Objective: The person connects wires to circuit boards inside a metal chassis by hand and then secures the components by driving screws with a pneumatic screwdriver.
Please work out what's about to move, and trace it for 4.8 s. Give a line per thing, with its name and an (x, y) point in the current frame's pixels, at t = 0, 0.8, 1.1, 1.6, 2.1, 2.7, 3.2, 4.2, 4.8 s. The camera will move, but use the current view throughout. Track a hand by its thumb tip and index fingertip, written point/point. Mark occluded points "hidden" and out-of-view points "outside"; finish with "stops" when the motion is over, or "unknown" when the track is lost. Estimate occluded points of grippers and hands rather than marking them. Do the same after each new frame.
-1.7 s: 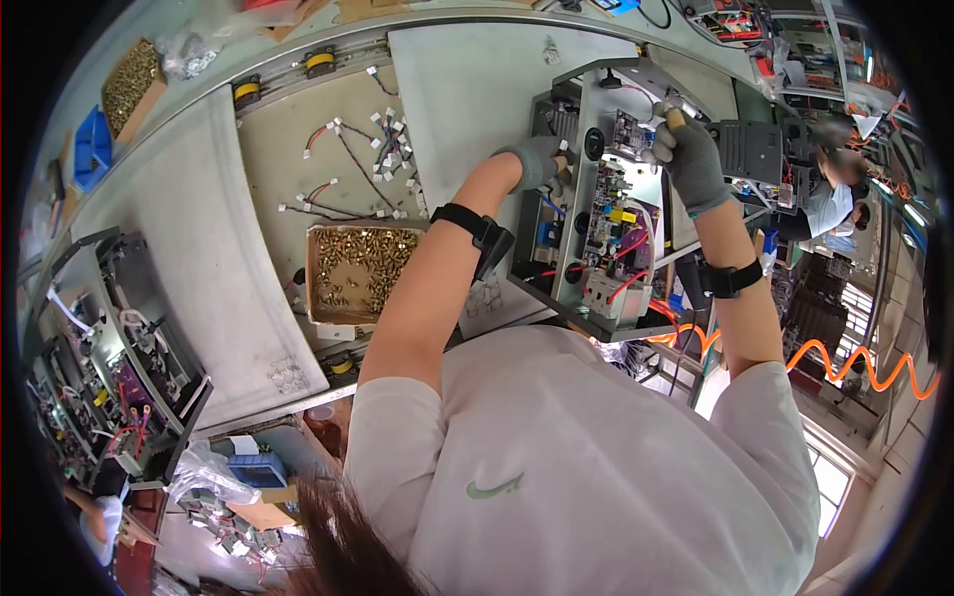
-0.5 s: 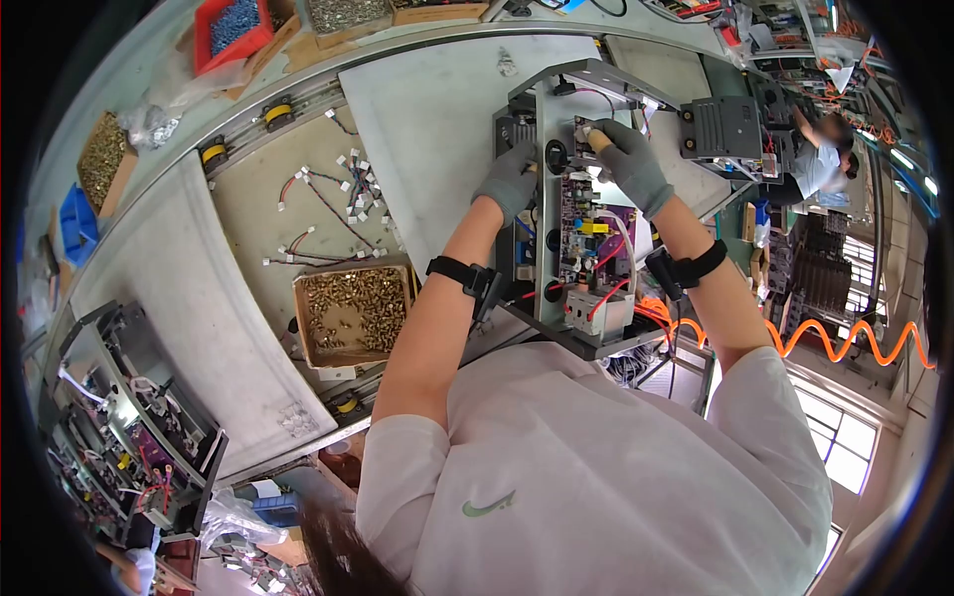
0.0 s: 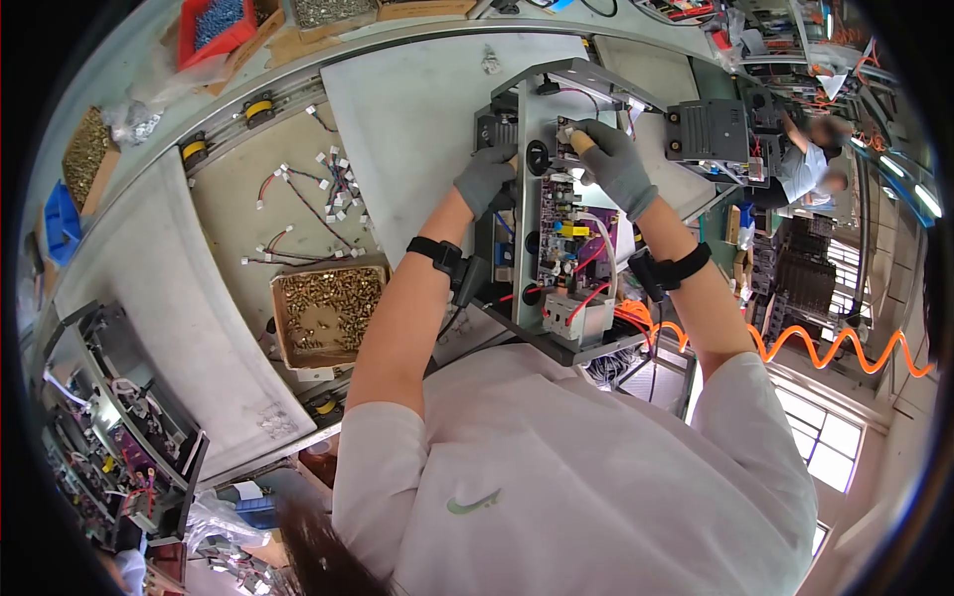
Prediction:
black cable with white connectors: (581, 161) (584, 141) (552, 158) (585, 157) (588, 169) (598, 166) (589, 180) (579, 170) (580, 172)
red-black wire with white connectors: hidden hidden hidden (454, 197) (491, 178) (541, 154) (531, 154) stops
left hand: (517, 169)/(531, 156) (524, 167)/(528, 158) (520, 175)/(531, 153) (469, 198)/(469, 177) (508, 233)/(512, 224) (557, 160)/(546, 152) (548, 160)/(539, 152) stops
right hand: (582, 144)/(565, 136) (563, 148)/(560, 137) (529, 172)/(539, 147) (574, 151)/(565, 150) (577, 166)/(563, 161) (626, 150)/(626, 142) (635, 198)/(626, 192) (618, 170)/(612, 148) (625, 174)/(612, 153)

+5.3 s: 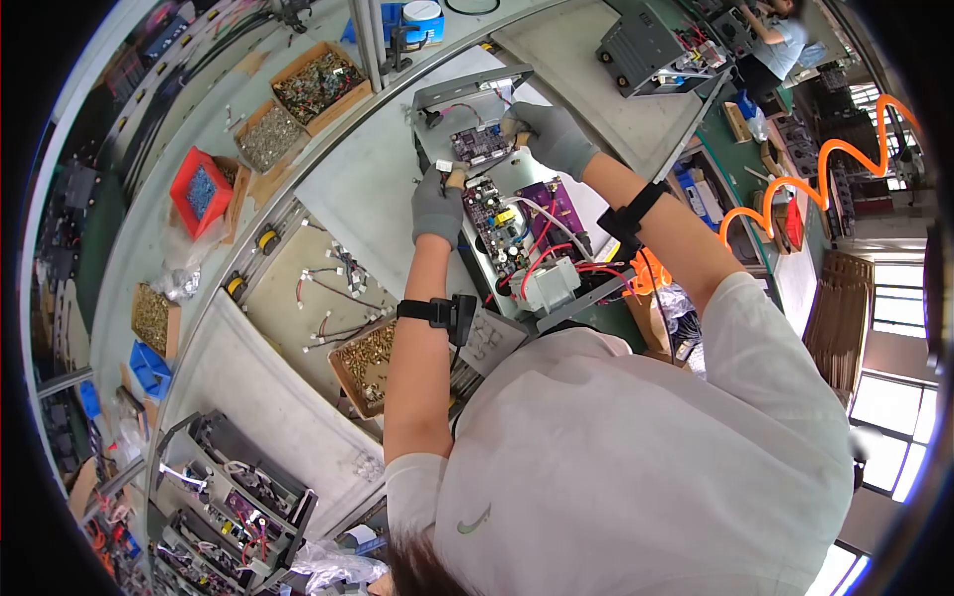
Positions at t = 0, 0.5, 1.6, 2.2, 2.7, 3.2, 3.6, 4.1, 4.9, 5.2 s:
left hand: (458, 173)/(456, 168) (458, 174)/(453, 168) (459, 161)/(455, 145) (447, 172)/(458, 153) (453, 163)/(456, 154) (455, 160)/(464, 146) (455, 164)/(472, 146) (470, 155)/(487, 145) (459, 147)/(466, 140) (444, 156)/(444, 141)
right hand: (531, 137)/(506, 129) (519, 142)/(503, 135) (520, 143)/(505, 142) (523, 150)/(504, 144) (520, 148)/(504, 144) (522, 151)/(504, 142) (523, 148)/(505, 143) (526, 144)/(508, 139) (519, 149)/(504, 143) (504, 159)/(480, 141)

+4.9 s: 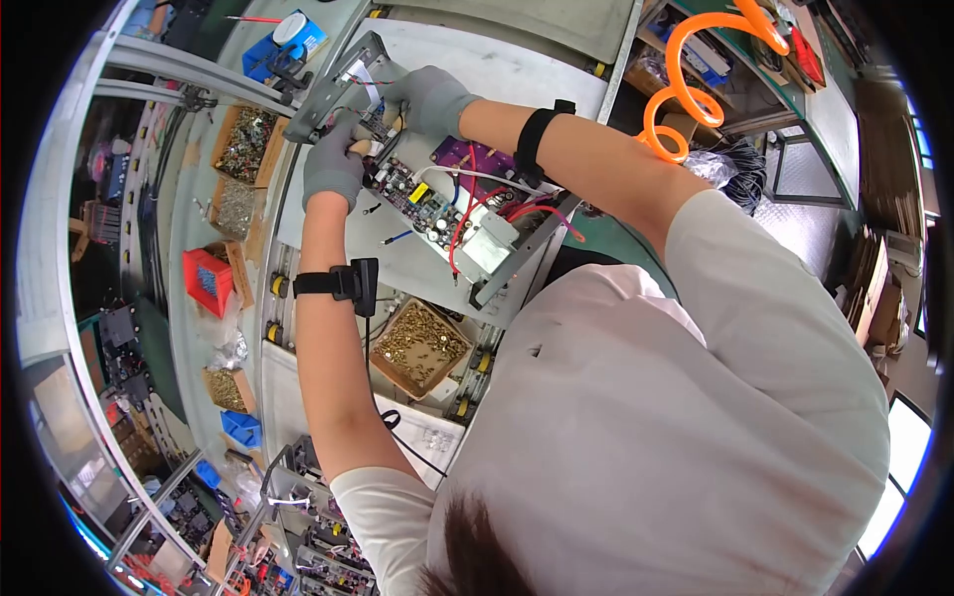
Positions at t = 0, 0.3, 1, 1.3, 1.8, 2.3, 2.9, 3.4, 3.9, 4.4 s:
left hand: (357, 146)/(360, 135) (342, 167)/(334, 155) (381, 201)/(373, 184) (384, 197)/(386, 186) (369, 182)/(358, 162) (372, 177)/(362, 166) (368, 177)/(363, 165) (329, 188)/(324, 180) (367, 174)/(366, 170) (372, 174)/(372, 168)
right hand: (410, 115)/(393, 117) (386, 143)/(357, 138) (365, 153)/(351, 158) (356, 156)/(341, 161) (357, 165)/(346, 170) (348, 170)/(354, 158) (348, 155)/(362, 143) (364, 153)/(361, 149) (368, 156)/(352, 159) (381, 151)/(368, 152)

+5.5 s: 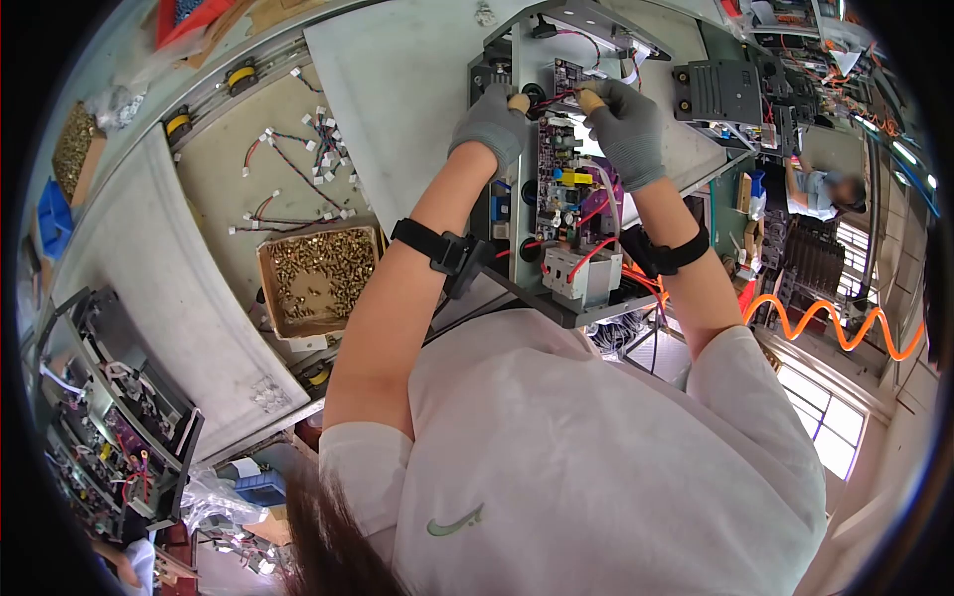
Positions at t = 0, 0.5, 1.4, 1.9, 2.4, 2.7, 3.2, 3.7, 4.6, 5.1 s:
red-black wire with white connectors: (556, 100) (556, 102) (575, 110) (573, 109) (573, 103) hidden hidden hidden hidden hidden
left hand: (521, 104)/(509, 95) (517, 109)/(506, 95) (527, 122)/(565, 93) (530, 114)/(558, 95) (575, 102)/(568, 92) (521, 105)/(499, 86) (493, 148)/(492, 142) (547, 180)/(551, 138) (432, 169)/(420, 141) (321, 209)/(322, 189)
right hand: (586, 100)/(582, 92) (584, 104)/(584, 102) (598, 137)/(591, 125) (594, 135)/(586, 120) (679, 209)/(679, 189) (643, 300)/(651, 272) (587, 321)/(599, 315) (612, 324)/(627, 322) (639, 302)/(646, 293) (636, 300)/(647, 296)

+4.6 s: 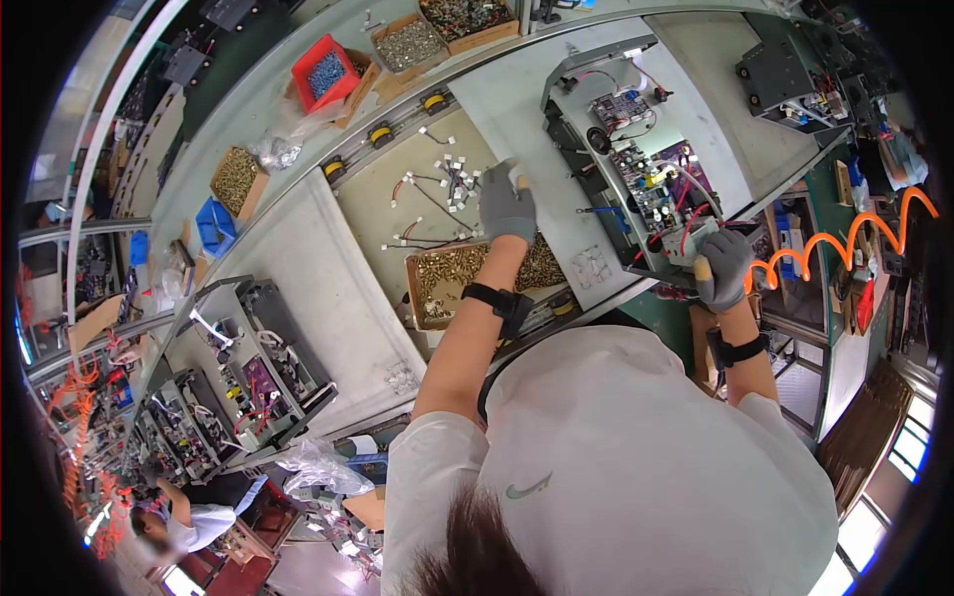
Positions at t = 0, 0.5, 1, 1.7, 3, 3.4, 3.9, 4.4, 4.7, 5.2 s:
red-black wire with white connectors: (440, 206) (434, 201) (374, 205) (405, 209) (552, 236) (539, 240) (510, 254) (505, 253) (489, 262) (482, 264)
left hand: (525, 183)/(513, 164) (456, 231)/(456, 216) (384, 192)/(375, 189) (426, 192)/(421, 185) (580, 234)/(565, 217) (560, 253)/(554, 239) (528, 263)/(521, 255) (524, 262)/(521, 252) (506, 268)/(502, 257) (500, 268)/(498, 256)
right hand: (698, 262)/(705, 254) (693, 258)/(705, 256) (694, 259)/(706, 256) (697, 262)/(706, 258) (617, 244)/(604, 230) (645, 148)/(636, 144) (640, 138)/(633, 136) (627, 143)/(620, 129) (627, 141)/(621, 128) (662, 136)/(642, 120)

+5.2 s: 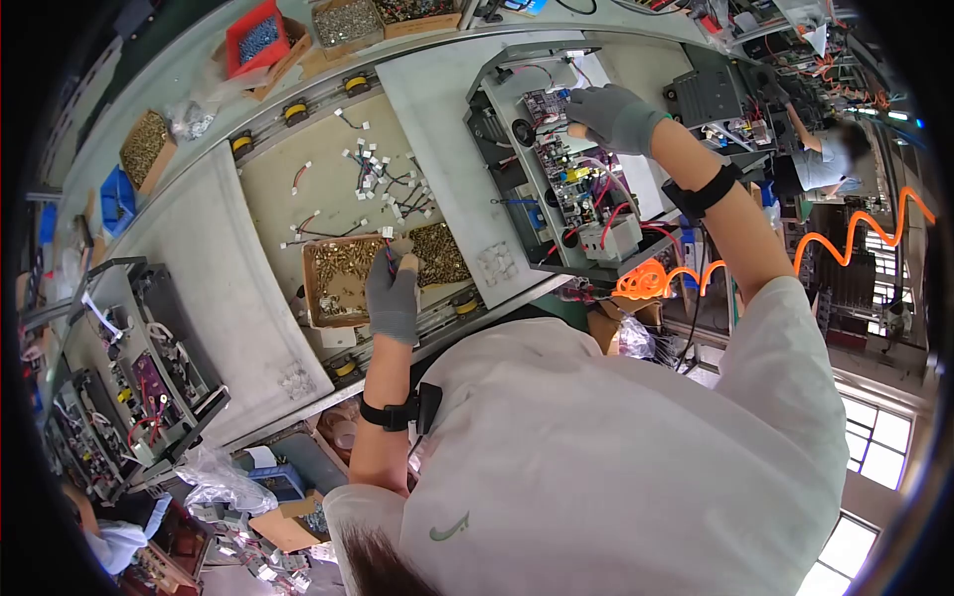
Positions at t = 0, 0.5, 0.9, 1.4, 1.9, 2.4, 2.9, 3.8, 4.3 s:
red-black wire with white connectors: (389, 250) (379, 269) (374, 274) (381, 275) (388, 268) (398, 243) (450, 224) (486, 255) (468, 247)
left hand: (410, 255)/(407, 242) (402, 274)/(403, 262) (397, 282)/(400, 269) (403, 283)/(403, 270) (408, 277)/(411, 263) (420, 251)/(425, 245) (461, 244)/(475, 244) (482, 257)/(475, 242) (456, 252)/(465, 244)
right hand: (591, 134)/(574, 117) (585, 107)/(566, 102) (573, 107)/(566, 98) (576, 111)/(567, 103) (579, 122)/(573, 117) (579, 126)/(575, 118) (491, 219)/(481, 196) (513, 267)/(511, 252) (507, 254)/(498, 239)

